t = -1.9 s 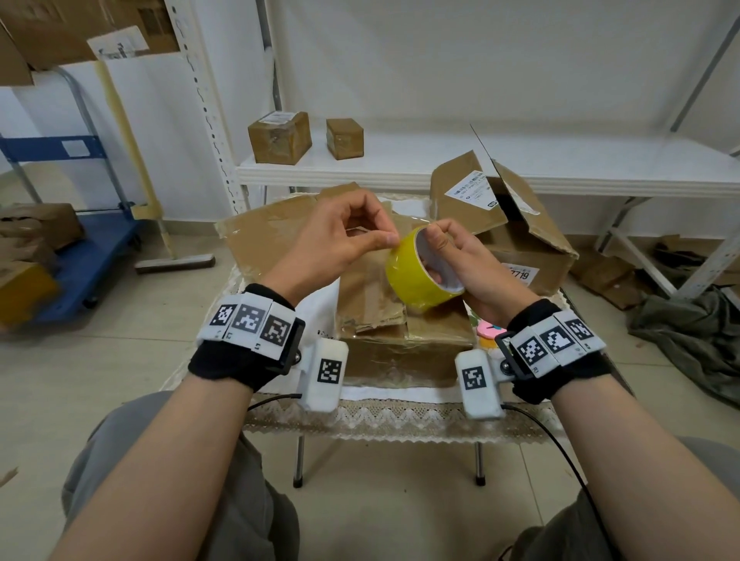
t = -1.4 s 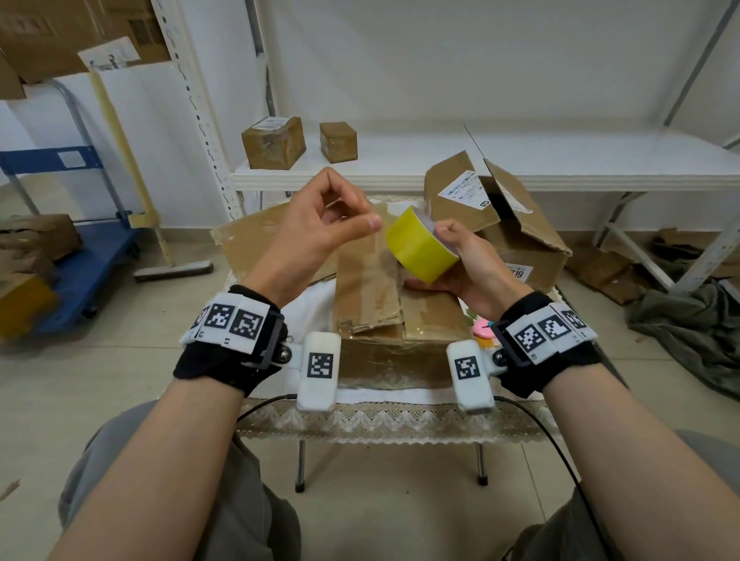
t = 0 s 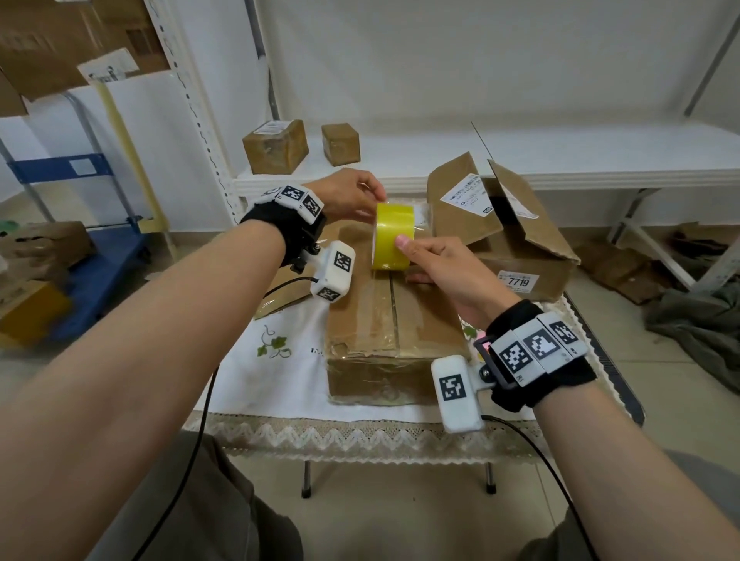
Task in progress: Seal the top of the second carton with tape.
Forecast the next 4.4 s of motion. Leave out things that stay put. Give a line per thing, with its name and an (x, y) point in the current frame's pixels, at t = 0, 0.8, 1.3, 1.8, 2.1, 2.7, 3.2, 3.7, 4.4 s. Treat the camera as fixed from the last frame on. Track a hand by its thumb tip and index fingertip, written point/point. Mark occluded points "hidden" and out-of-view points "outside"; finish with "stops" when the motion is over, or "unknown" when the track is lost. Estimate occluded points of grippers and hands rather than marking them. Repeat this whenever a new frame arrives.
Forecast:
yellow tape roll: (393, 236) (392, 231) (395, 229) (388, 230) (388, 229) (390, 229) (392, 231) (389, 253) (399, 249)
left hand: (380, 211)/(382, 200) (382, 212)/(383, 203) (384, 215)/(387, 204) (371, 214)/(378, 203) (372, 214)/(371, 215) (373, 233)/(383, 214) (363, 235)/(381, 226) (395, 232)/(382, 235) (370, 240)/(363, 235)
right hand: (398, 236)/(390, 265) (395, 252)/(385, 232) (400, 240)/(390, 219) (395, 244)/(384, 226) (391, 249)/(379, 237) (394, 248)/(380, 239) (392, 247)/(381, 236) (392, 243)/(392, 261) (399, 242)/(386, 250)

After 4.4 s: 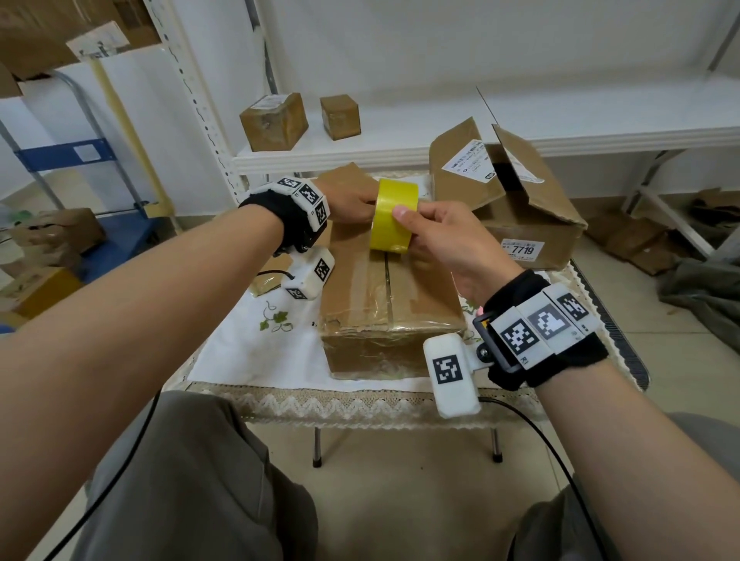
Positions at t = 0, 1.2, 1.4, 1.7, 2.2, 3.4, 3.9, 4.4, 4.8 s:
yellow tape roll: (394, 215) (389, 245) (387, 240) (383, 244) (384, 245) (390, 275) (392, 305) (392, 334) (380, 381)
left hand: (369, 211)/(362, 206) (365, 242)/(383, 194) (377, 239)/(386, 227) (380, 233)/(379, 226) (380, 259)/(384, 258) (377, 265)/(361, 274) (396, 268)/(381, 284) (393, 281)/(398, 272) (390, 286)/(394, 271)
right hand: (395, 208)/(382, 217) (384, 268)/(377, 254) (385, 258)/(380, 240) (381, 256)/(377, 243) (378, 267)/(376, 272) (376, 317)/(365, 311) (379, 332)/(381, 335) (385, 371)/(377, 363) (362, 404)/(386, 408)

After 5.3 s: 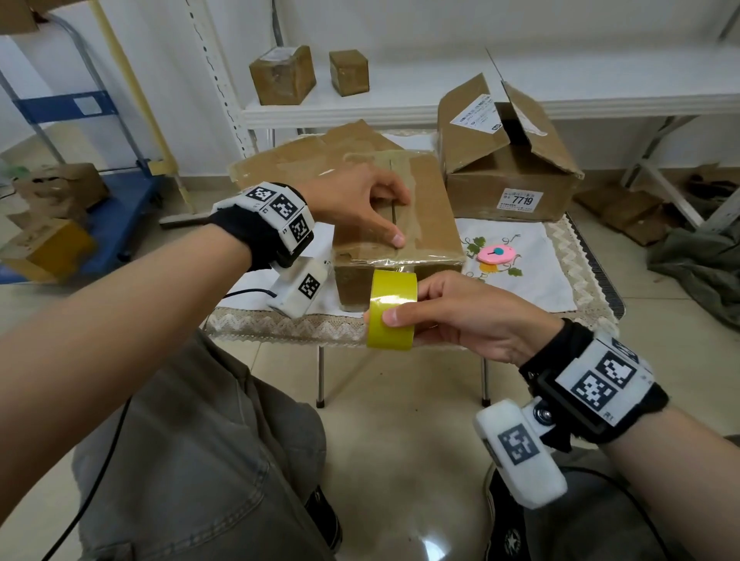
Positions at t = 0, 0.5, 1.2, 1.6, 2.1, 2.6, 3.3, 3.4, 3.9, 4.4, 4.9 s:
small pink cutter: (496, 253) (496, 253) (494, 263) (464, 196) (421, 254) (404, 255) (404, 253) (412, 252) (436, 231) (499, 254) (506, 270)
left hand: (407, 241)/(409, 203) (402, 269)/(408, 196) (404, 268)/(408, 195) (404, 267)/(406, 193) (406, 323)/(410, 227) (408, 341)/(423, 240) (410, 334)/(422, 238) (410, 335)/(418, 235) (408, 332)/(406, 226) stops
right hand: (386, 322)/(382, 323) (400, 274)/(397, 315) (493, 265)/(482, 258) (459, 201)/(445, 197) (423, 257)/(417, 260) (399, 261)/(386, 241) (396, 258)/(379, 243) (401, 260)/(388, 244) (425, 234)/(428, 241) (487, 263)/(496, 253) (403, 256)/(422, 276)

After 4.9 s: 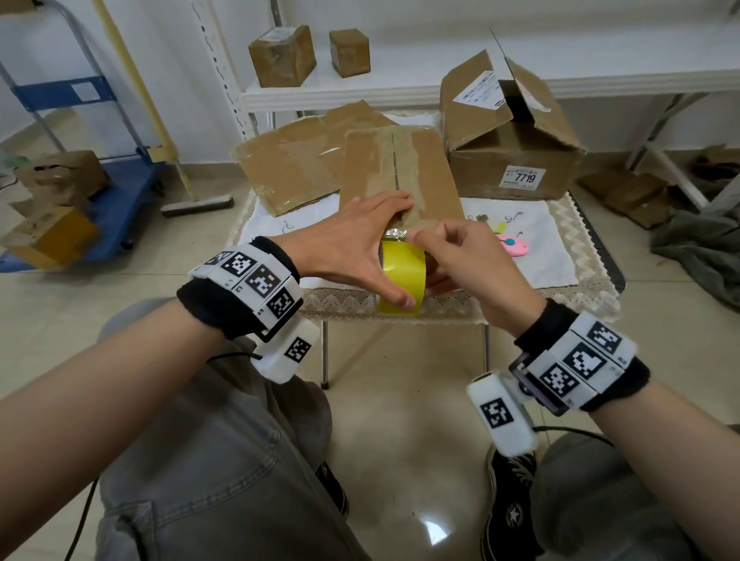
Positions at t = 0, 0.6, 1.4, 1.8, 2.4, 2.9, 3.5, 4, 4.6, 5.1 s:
yellow tape roll: (401, 275) (403, 279) (527, 261) (522, 236) (483, 153) (474, 149) (470, 162) (459, 174) (481, 172) (469, 178)
left hand: (410, 304)/(407, 199) (422, 231)/(403, 207) (419, 247)/(401, 203) (414, 231)/(414, 180) (454, 179)/(437, 118) (465, 141)/(462, 103) (460, 141)/(462, 122) (423, 143)/(436, 128) (403, 147)/(417, 140) (397, 159)/(392, 156)
right hand: (406, 229)/(425, 250) (393, 249)/(427, 237) (495, 224)/(497, 233) (515, 225)/(522, 207) (486, 154)/(510, 128) (472, 150)/(497, 127) (465, 158)/(491, 138) (449, 164)/(480, 139) (465, 167)/(476, 174) (471, 177)/(495, 190)

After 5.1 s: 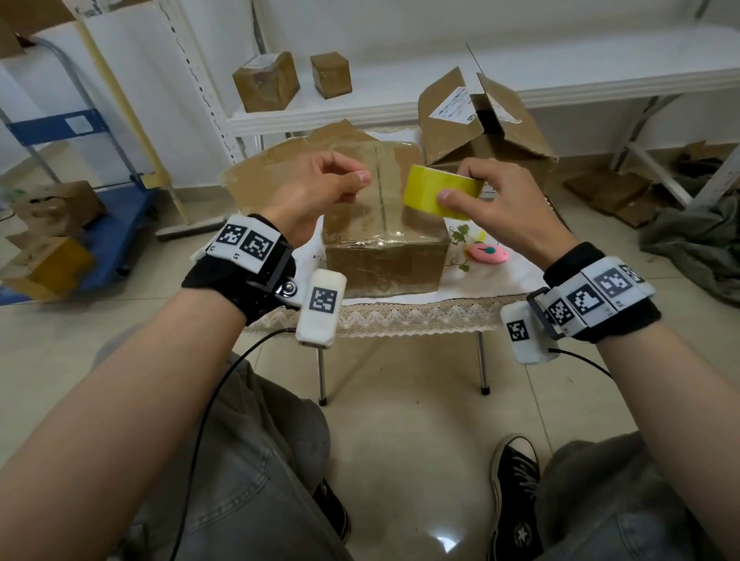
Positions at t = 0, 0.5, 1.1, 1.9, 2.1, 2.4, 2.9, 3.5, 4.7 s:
yellow tape roll: (442, 192) (475, 207) (471, 233) (466, 233) (465, 233) (463, 231) (456, 230) (462, 238) (474, 232)
left hand: (371, 178)/(366, 176) (343, 201)/(341, 198) (331, 237)/(325, 235) (334, 240)/(327, 237) (333, 243)/(325, 239) (353, 245)/(326, 240) (393, 250)/(331, 242) (347, 252)/(328, 242) (457, 246)/(460, 210)
right hand: (441, 192)/(465, 203) (463, 190)/(496, 212) (439, 229)/(464, 219) (429, 234)/(463, 211) (428, 232)/(463, 209) (426, 241)/(471, 244) (402, 242)/(459, 238) (428, 217)/(479, 233) (456, 212)/(477, 228)

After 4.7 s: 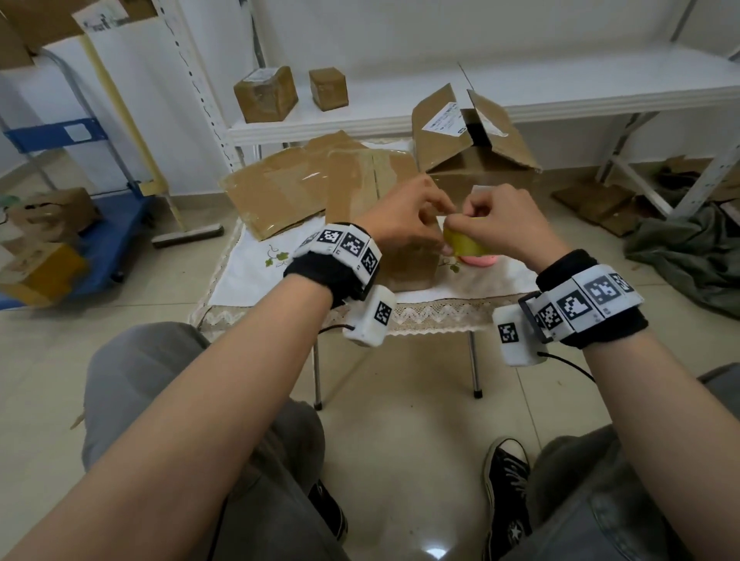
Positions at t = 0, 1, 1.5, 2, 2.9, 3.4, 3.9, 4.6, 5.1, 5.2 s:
yellow tape roll: (465, 237) (477, 237) stops
small pink cutter: (479, 259) (479, 261) (495, 257) (465, 280) (447, 274) (454, 275) (448, 274) (466, 260) (470, 265) (470, 265)
left hand: (449, 250)/(452, 217) (446, 248)/(446, 229) (455, 249)/(449, 234) (446, 244)/(450, 230) (452, 231)/(453, 228) (453, 228)/(454, 227) (452, 227)/(453, 228) (451, 230)/(453, 228) (452, 230)/(452, 226) (449, 238)/(456, 220)
right hand: (448, 218)/(467, 233) (494, 251)/(488, 253) (486, 258)/(492, 265) (472, 287)/(464, 291) (444, 277)/(439, 273) (445, 270)/(447, 269) (438, 269)/(443, 273) (457, 261)/(468, 263) (462, 231)/(479, 212) (464, 234)/(483, 215)

